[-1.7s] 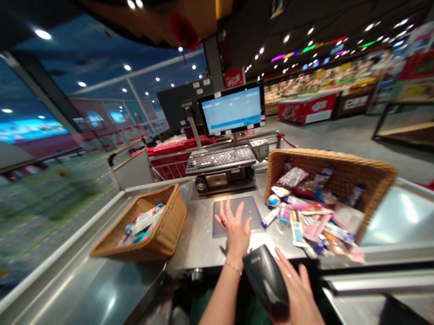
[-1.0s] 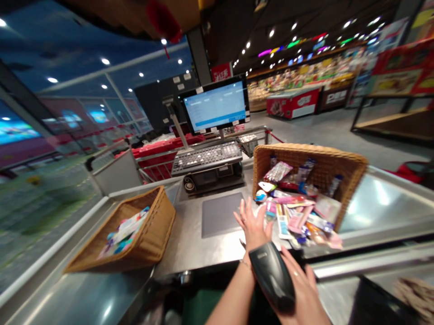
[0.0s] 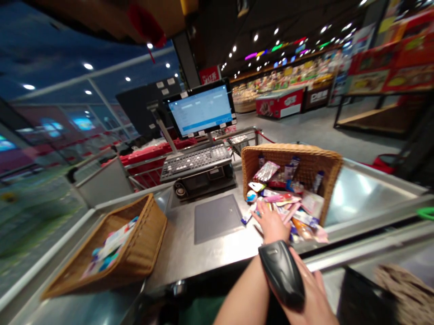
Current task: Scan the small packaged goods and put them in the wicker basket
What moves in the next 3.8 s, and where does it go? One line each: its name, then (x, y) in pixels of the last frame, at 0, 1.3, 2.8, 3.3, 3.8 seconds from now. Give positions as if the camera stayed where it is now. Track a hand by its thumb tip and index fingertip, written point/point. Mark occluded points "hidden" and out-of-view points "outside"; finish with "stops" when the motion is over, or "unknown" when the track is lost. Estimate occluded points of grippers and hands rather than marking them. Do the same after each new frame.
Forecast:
black handheld barcode scanner: (282, 274) (256, 279) hidden hidden (208, 304)
flat pink packet with dark red stripe: (290, 214) (227, 218) (193, 220) (182, 223) (170, 226)
left hand: (293, 223)/(277, 212) (218, 231)/(217, 221) (188, 234)/(183, 225) (178, 237)/(173, 229) (165, 240)/(161, 232)
right hand: (280, 283)/(277, 257) (259, 290)/(255, 262) unknown

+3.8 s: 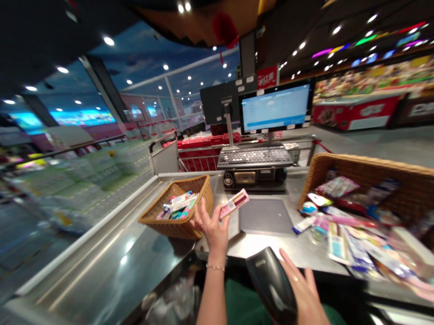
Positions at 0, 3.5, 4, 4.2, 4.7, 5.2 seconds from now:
black handheld barcode scanner: (271, 283) hidden hidden hidden (280, 278) (293, 280)
left hand: (224, 215)/(222, 207) (213, 206)/(206, 196) (225, 206)/(219, 197) (230, 207)/(225, 197) (249, 211)/(245, 199) (262, 213)/(258, 200)

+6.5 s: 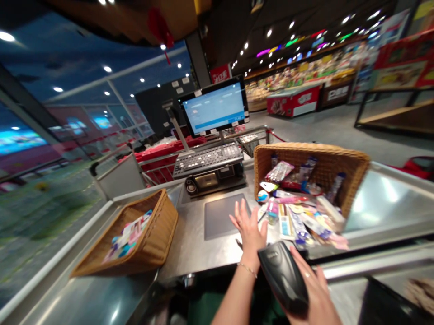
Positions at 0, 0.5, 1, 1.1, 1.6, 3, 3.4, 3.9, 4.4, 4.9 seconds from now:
black handheld barcode scanner: (283, 277) (292, 276) (293, 277) (291, 277) (285, 278) (266, 282) (250, 285) (236, 286) (226, 287) (211, 291)
small pink and blue package: (273, 210) (273, 210) (272, 222) (269, 226) (265, 230) (231, 213) (222, 213) (210, 215) (200, 216) (190, 220)
left hand: (262, 222)/(259, 209) (275, 221)/(268, 210) (277, 232)/(269, 218) (274, 234)/(266, 220) (262, 237)/(260, 226) (222, 223)/(227, 212) (213, 225)/(218, 212) (201, 227)/(205, 214) (192, 227)/(195, 215) (182, 232)/(185, 219)
right hand: (285, 286)/(280, 258) (292, 283)/(288, 258) (292, 285)/(290, 257) (291, 285)/(288, 257) (288, 288)/(282, 258) (268, 293)/(260, 265) (255, 296)/(246, 263) (240, 297)/(231, 264) (232, 300)/(222, 266) (220, 305)/(208, 269)

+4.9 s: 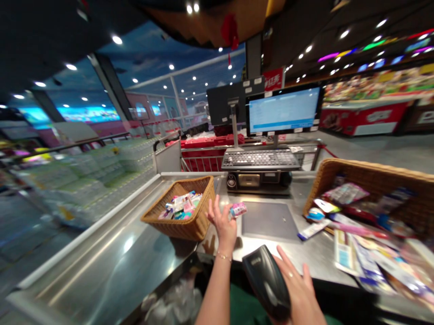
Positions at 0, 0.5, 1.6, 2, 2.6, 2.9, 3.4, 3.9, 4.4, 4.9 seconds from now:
black handheld barcode scanner: (267, 281) (258, 279) (242, 276) (242, 277) (245, 276) (247, 275) (255, 276) (262, 276) (276, 277) (288, 279)
small pink and blue package: (237, 209) (230, 208) (210, 207) (198, 202) hidden hidden hidden hidden hidden hidden
left hand: (228, 218)/(233, 207) (221, 215)/(225, 205) (203, 215)/(206, 204) (197, 208)/(192, 202) (200, 208)/(193, 198) (204, 208)/(200, 198) (216, 207)/(213, 199) (225, 208)/(222, 200) (240, 209)/(238, 199) (253, 212)/(251, 203)
right hand: (275, 298)/(266, 259) (266, 293)/(256, 258) (249, 296)/(237, 262) (249, 295)/(238, 262) (250, 293)/(240, 261) (255, 297)/(243, 260) (262, 292)/(252, 259) (268, 293)/(258, 264) (281, 291)/(274, 260) (295, 296)/(286, 261)

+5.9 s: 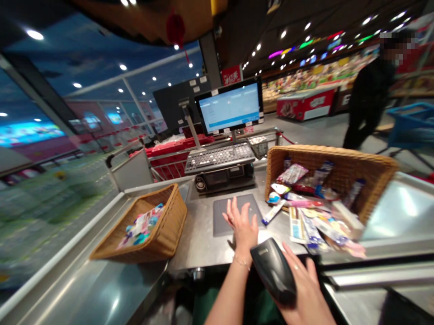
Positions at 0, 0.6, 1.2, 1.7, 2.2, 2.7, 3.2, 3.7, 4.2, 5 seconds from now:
black handheld barcode scanner: (273, 271) (288, 269) (295, 269) (285, 269) (280, 269) (272, 272) (265, 275) (255, 275) (244, 275) (230, 277)
long white packet with blue ends: (273, 212) (273, 212) (277, 208) (256, 208) (247, 205) (239, 204) (230, 204) (221, 203) (213, 204) (201, 204)
left hand: (251, 217)/(250, 205) (272, 214)/(268, 206) (273, 217)/(268, 213) (246, 218)/(246, 212) (236, 217)/(236, 211) (228, 217)/(227, 210) (220, 217)/(219, 210) (210, 217)/(209, 211) (202, 218)/(202, 211) (190, 219)/(190, 213)
right hand: (278, 282)/(272, 253) (292, 280)/(288, 253) (298, 279)/(295, 252) (290, 282)/(284, 252) (285, 279)/(276, 254) (274, 282)/(267, 257) (265, 285)/(261, 257) (256, 287)/(252, 258) (247, 286)/(240, 259) (233, 288)/(226, 258)

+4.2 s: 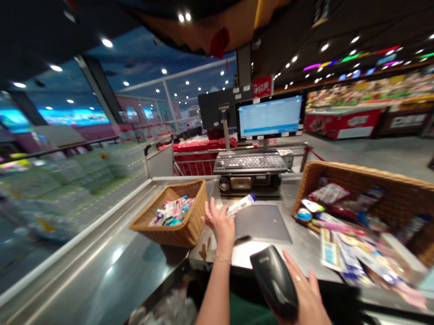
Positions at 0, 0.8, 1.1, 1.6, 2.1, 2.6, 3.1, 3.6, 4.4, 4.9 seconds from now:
black handheld barcode scanner: (274, 281) (259, 278) (254, 278) (246, 278) (240, 279) (237, 279) (238, 279) (239, 278) (246, 277) (254, 276)
long white packet with blue ends: (241, 205) (229, 202) (225, 202) (217, 202) (209, 203) (203, 202) (189, 201) hidden hidden hidden
left hand: (230, 216)/(230, 210) (219, 214)/(219, 208) (215, 214)/(214, 208) (209, 215)/(208, 209) (201, 215)/(200, 209) (195, 215)/(193, 209) (186, 212)/(181, 207) (188, 208)/(181, 200) (204, 208)/(197, 199) (212, 208)/(206, 199)
right hand: (277, 293)/(271, 264) (262, 290)/(255, 260) (258, 289)/(250, 259) (252, 292)/(244, 262) (246, 291)/(238, 262) (241, 289)/(235, 263) (242, 289)/(234, 263) (243, 289)/(236, 261) (252, 293)/(244, 260) (259, 291)/(251, 259)

